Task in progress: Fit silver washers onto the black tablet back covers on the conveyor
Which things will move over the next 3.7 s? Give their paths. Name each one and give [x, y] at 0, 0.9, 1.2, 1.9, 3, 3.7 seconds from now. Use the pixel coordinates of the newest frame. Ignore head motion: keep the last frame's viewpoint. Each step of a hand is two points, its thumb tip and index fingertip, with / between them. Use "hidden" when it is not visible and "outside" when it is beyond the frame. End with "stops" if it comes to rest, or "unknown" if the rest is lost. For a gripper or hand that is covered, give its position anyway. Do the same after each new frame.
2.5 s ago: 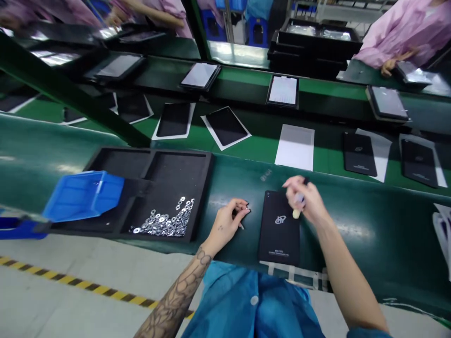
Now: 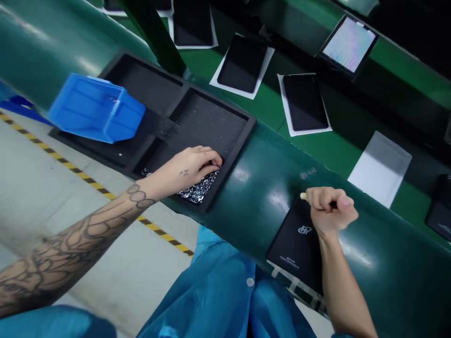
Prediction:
black tablet back cover: [300, 239] [300, 239] [300, 239] [440, 193] [411, 194] [411, 194]
black tablet back cover: [305, 101] [305, 101] [305, 101] [305, 101] [404, 144] [302, 230]
black hand tool with cream tip: [321, 200] [339, 211] [363, 294] outside hidden [366, 232]
left hand: [221, 167]/[218, 169] [274, 238]/[276, 246] [276, 250]/[278, 254] [251, 237]/[256, 239] [251, 227]/[254, 227] [285, 204]/[280, 203]
right hand: [338, 197]/[327, 214] [393, 196]/[360, 218] [348, 252]/[342, 244] outside [436, 160]/[424, 153] [378, 211]/[371, 209]

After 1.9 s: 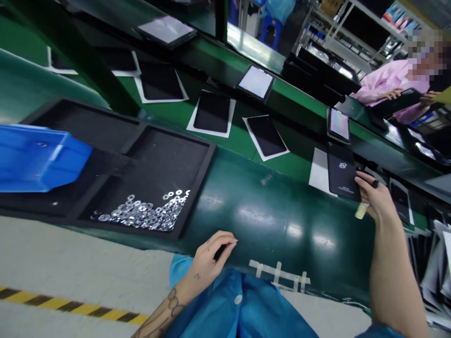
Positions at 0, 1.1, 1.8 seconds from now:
black tablet back cover: [343, 172] [334, 177] [334, 177]
black tablet back cover: [266, 136] [310, 147] [272, 223]
black hand tool with cream tip: [366, 200] hidden [310, 207]
left hand: [230, 244]/[235, 244] [228, 233]/[231, 234] [254, 206]/[250, 207]
right hand: [353, 180]/[354, 176] [330, 153]/[325, 150] [312, 191]/[309, 191]

